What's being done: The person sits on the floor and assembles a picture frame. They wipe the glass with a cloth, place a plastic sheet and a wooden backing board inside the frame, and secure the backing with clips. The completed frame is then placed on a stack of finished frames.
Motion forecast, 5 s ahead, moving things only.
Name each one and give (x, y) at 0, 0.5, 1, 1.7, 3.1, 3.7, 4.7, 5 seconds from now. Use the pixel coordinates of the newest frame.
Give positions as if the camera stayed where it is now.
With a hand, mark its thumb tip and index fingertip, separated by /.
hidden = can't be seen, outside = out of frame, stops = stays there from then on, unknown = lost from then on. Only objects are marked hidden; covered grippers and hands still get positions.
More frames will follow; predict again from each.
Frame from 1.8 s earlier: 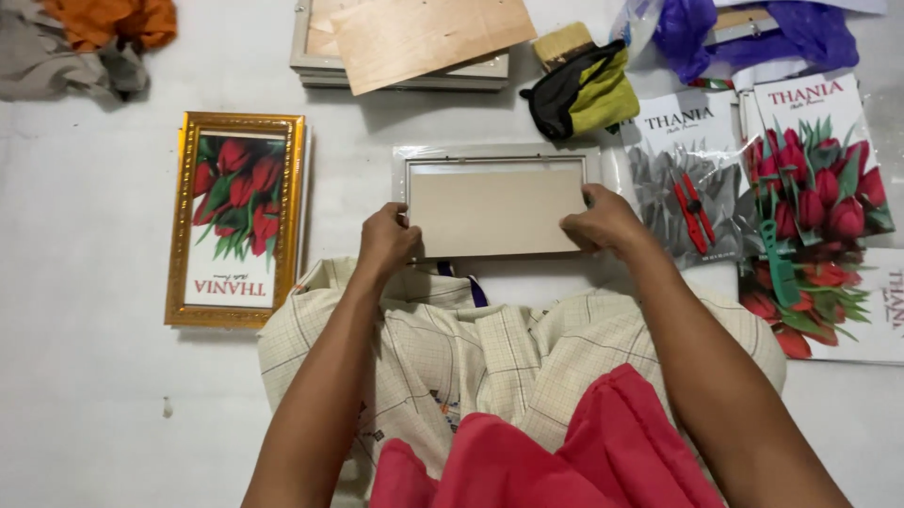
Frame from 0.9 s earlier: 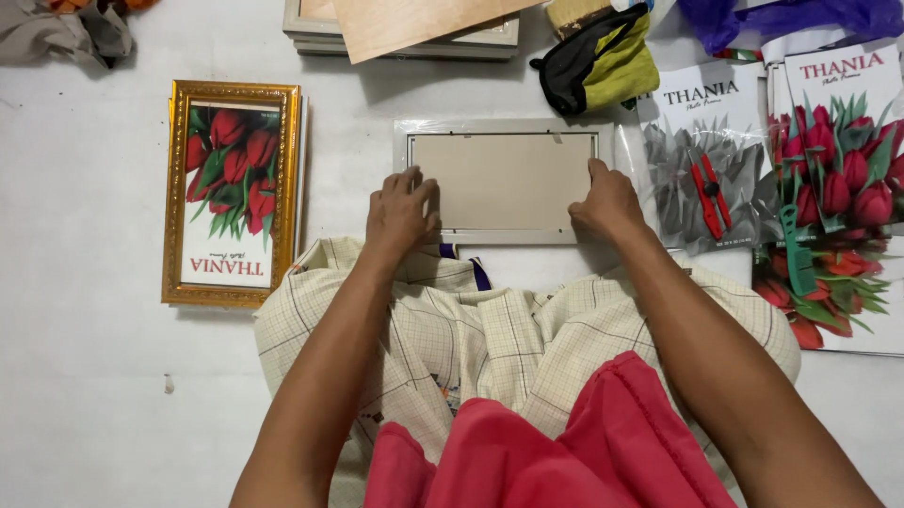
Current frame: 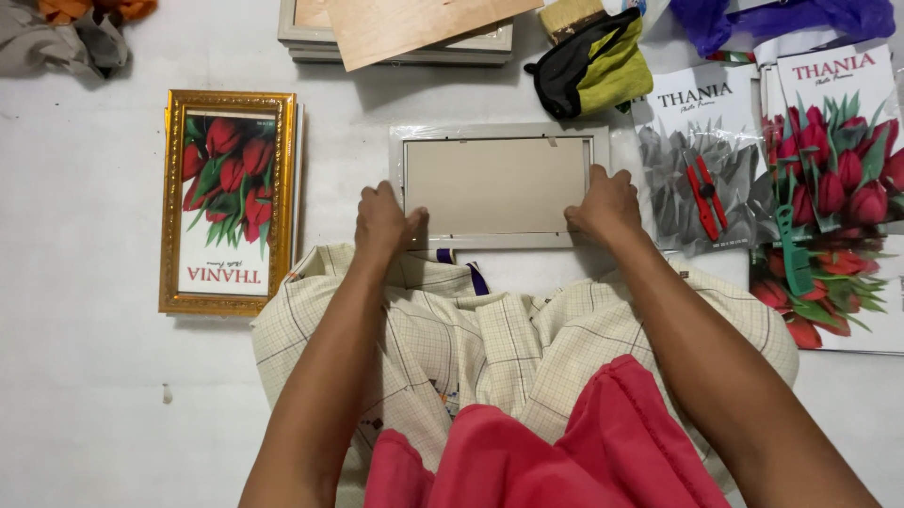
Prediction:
clear plastic sheet: (698, 176) (698, 176) (698, 176) (711, 173) (572, 130) (487, 216) (506, 197) (508, 192)
red cutter tool: (705, 193) (705, 193) (705, 193) (708, 185) (765, 250) stops
left hand: (423, 215)/(393, 195) (421, 221)/(388, 204) (424, 218)/(386, 202) (427, 212)/(396, 206) (442, 186)/(410, 184) (453, 205)/(448, 201) (439, 210)/(417, 181) (441, 185)/(424, 159)
right hand: (569, 211)/(596, 173) (568, 213)/(598, 176) (576, 192)/(594, 174) (718, 211)/(733, 206) (575, 187)/(575, 184) (518, 233)/(508, 222) (576, 208)/(575, 183) (572, 207)/(573, 186)

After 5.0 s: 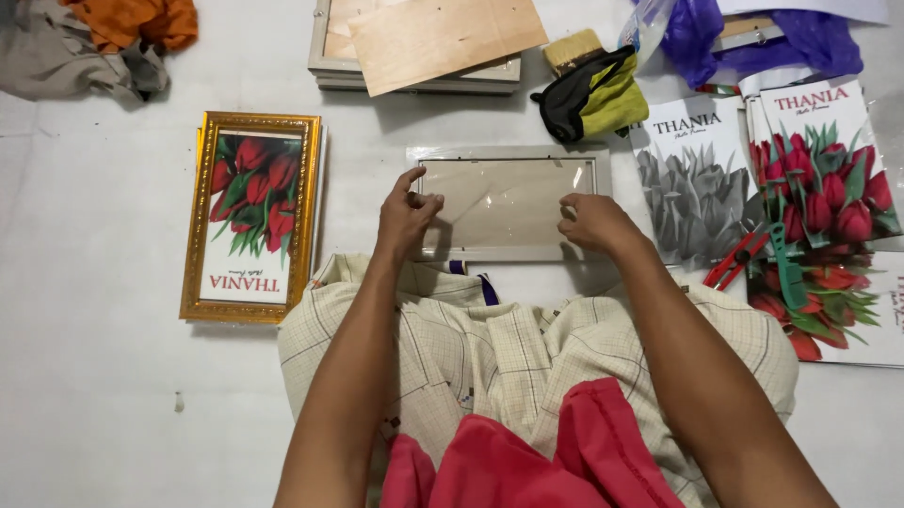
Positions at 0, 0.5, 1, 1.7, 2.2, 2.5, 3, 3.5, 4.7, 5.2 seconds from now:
left hand: (439, 199)/(423, 175) (439, 204)/(429, 175) (463, 232)/(454, 196) (455, 233)/(450, 199) (455, 236)/(446, 200) (467, 238)/(460, 196) (469, 245)/(460, 202) (467, 246)/(459, 202) (439, 217)/(409, 187) (473, 243)/(459, 194)
right hand: (562, 222)/(563, 203) (571, 212)/(568, 197) (622, 197)/(619, 187) (617, 211)/(608, 209) (582, 218)/(579, 197) (561, 226)/(559, 203) (614, 214)/(608, 208) (600, 210)/(596, 209) (546, 234)/(542, 202) (542, 239)/(542, 194)

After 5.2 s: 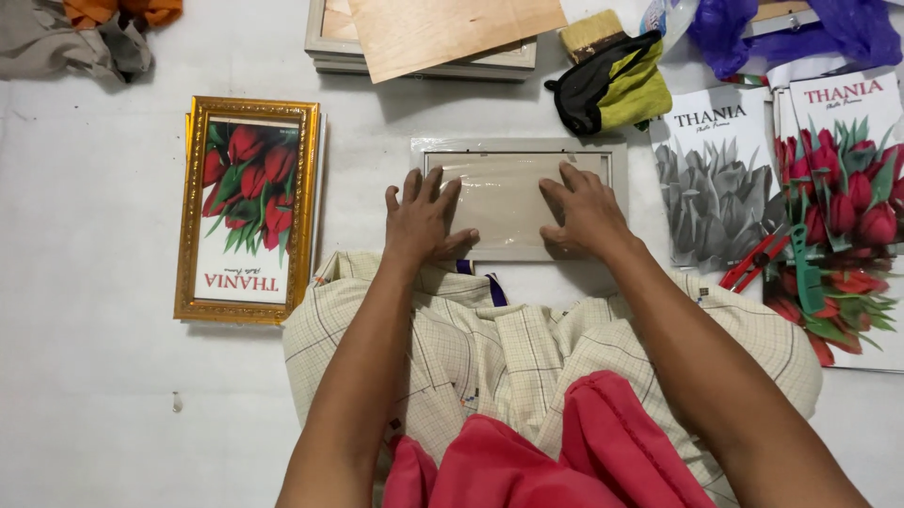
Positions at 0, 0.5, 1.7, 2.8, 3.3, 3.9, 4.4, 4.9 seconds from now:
wooden backing board: (456, 25) (456, 25) (456, 25) (455, 23) (501, 141) (524, 167) (541, 179) (621, 182)
left hand: (472, 234)/(457, 183) (471, 242)/(457, 179) (471, 233)/(456, 178) (370, 95)/(370, 98) (387, 201)/(392, 197) (407, 184)/(407, 173) (420, 193)/(430, 172) (465, 232)/(460, 200)
right hand: (542, 230)/(542, 184) (541, 239)/(544, 183) (533, 243)/(542, 181) (527, 228)/(543, 183) (607, 172)/(610, 143) (627, 177)/(632, 161) (636, 176)/(664, 148) (725, 170)/(738, 139)

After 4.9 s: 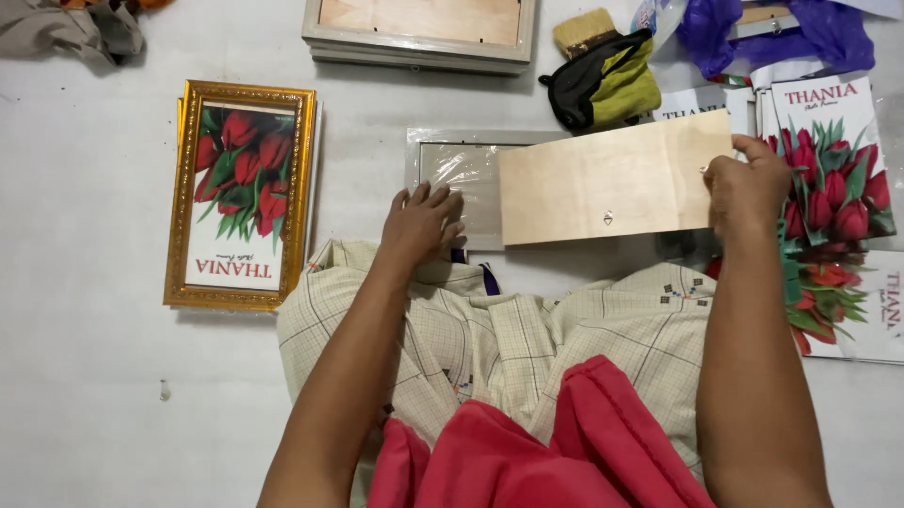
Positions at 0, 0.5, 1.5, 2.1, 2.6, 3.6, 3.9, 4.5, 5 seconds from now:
wooden backing board: (616, 179) (628, 179) (614, 195) (566, 195) (540, 195) (520, 191) stops
left hand: (461, 225)/(456, 192) (450, 226)/(454, 198) (447, 234)/(455, 206) (443, 230)/(450, 212) (433, 215)/(406, 182) (437, 215)/(406, 185) (434, 215)/(405, 183) (447, 221)/(419, 175) (445, 221)/(409, 178)
right hand: (718, 169)/(731, 140) (708, 176)/(746, 145) (678, 208)/(701, 190) (629, 203)/(657, 194) (603, 203)/(632, 191) (585, 198)/(616, 187) (578, 204)/(610, 194) (579, 223)/(610, 182) (580, 222)/(604, 185)

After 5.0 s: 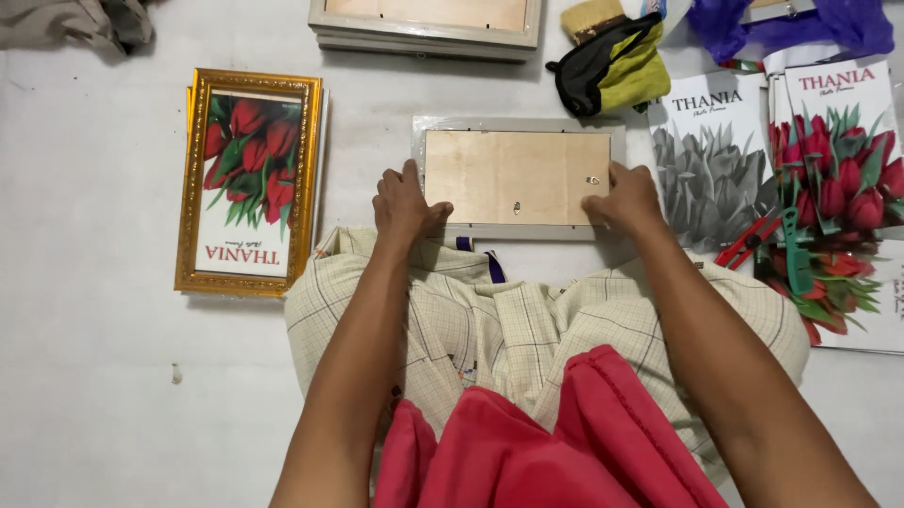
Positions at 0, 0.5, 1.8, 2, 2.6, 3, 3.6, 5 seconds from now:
picture frame with grey back and beige-gold front: (517, 178) (517, 178) (517, 178) (517, 178) (517, 178) (517, 178) (519, 175) (516, 152)
wooden backing board: (517, 178) (516, 178) (516, 178) (516, 178) (516, 178) (516, 178) (519, 175) (516, 152)
left hand: (448, 208)/(412, 165) (440, 203)/(417, 185) (420, 192)/(430, 191) (414, 191)/(421, 183) (412, 193)/(429, 186) (416, 197)/(431, 199) (415, 181)/(408, 181) (405, 164)/(406, 152)
right hand: (583, 209)/(608, 171) (597, 208)/(614, 191) (619, 200)/(612, 186) (632, 192)/(618, 184) (623, 195)/(611, 182) (620, 199)/(609, 187) (624, 189)/(630, 190) (627, 167)/(632, 155)

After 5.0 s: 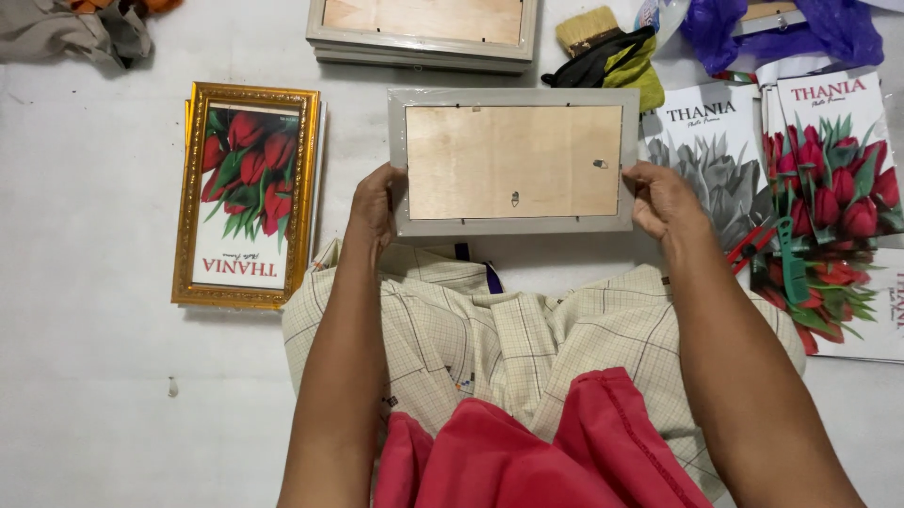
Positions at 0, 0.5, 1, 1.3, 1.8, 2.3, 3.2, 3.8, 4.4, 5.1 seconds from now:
picture frame with grey back and beige-gold front: (513, 161) (510, 160) (511, 162) (511, 158) (535, 148) (539, 150) (521, 139) outside outside outside
wooden backing board: (513, 161) (512, 160) (511, 162) (511, 158) (532, 149) (537, 150) hidden hidden hidden hidden
left hand: (403, 173)/(403, 161) (399, 177)/(398, 172) (405, 172)/(403, 166) (405, 173)/(399, 168) (410, 171)/(421, 167) (423, 169)/(426, 152) (390, 156)/(358, 123) (395, 144)/(340, 122) (410, 149)/(360, 127) (418, 149)/(366, 131)
right hand: (624, 175)/(628, 163) (628, 175)/(628, 161) (625, 173)/(631, 168) (627, 163)/(630, 172) (710, 151)/(712, 78) (708, 134)/(698, 152) (700, 134)/(695, 134) (598, 62)/(605, 11) (517, 5)/outside (541, 12)/(535, 19)

